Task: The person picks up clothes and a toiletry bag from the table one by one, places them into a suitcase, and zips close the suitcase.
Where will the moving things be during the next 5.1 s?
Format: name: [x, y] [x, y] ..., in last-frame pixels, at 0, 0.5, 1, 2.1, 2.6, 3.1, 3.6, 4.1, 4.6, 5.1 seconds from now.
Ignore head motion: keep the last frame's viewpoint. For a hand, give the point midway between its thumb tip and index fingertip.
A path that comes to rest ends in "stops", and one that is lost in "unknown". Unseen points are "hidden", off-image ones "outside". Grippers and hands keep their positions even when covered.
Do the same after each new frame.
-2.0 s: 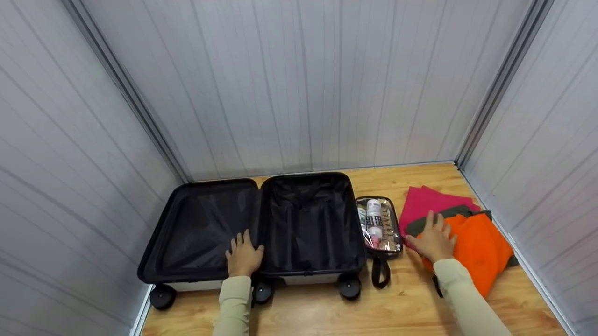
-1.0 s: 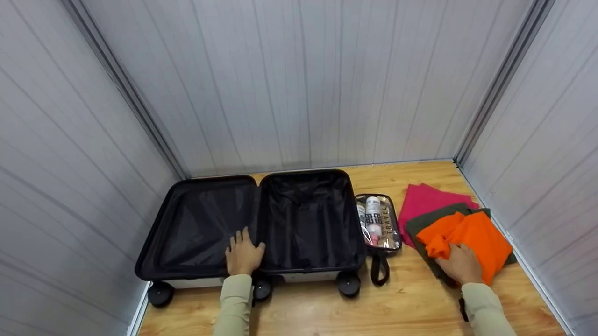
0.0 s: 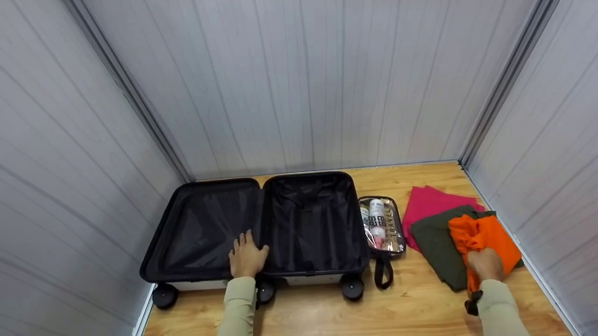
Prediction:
orange shirt: [483, 243] [484, 242] [484, 241] [486, 237] [488, 215] [466, 203] [450, 196] [442, 192] [437, 187] [431, 185]
right hand: [472, 258] [474, 257] [474, 258] [482, 248] [489, 214] [472, 194] [456, 185] [450, 181] [448, 176] [443, 173]

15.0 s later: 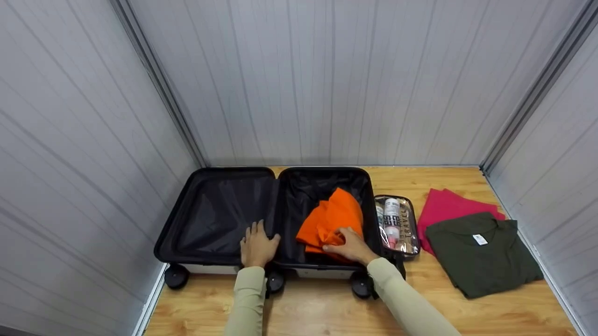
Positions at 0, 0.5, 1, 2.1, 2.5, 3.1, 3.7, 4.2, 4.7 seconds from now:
right hand: [325, 240] [322, 248] [325, 251] [424, 227] [439, 242] [442, 247] [457, 244] [455, 251] [442, 240]

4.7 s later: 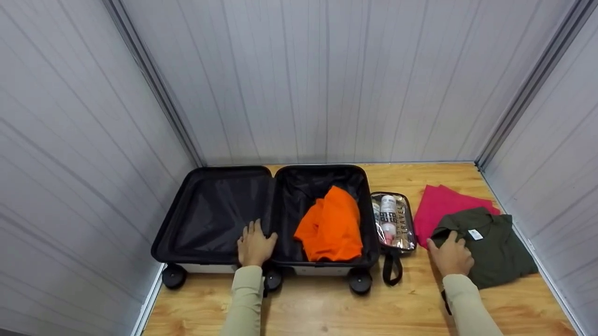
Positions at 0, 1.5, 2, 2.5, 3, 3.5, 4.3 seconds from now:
right hand: [438, 236] [455, 237] [470, 242] [473, 247] [461, 247] [475, 238] [460, 244]

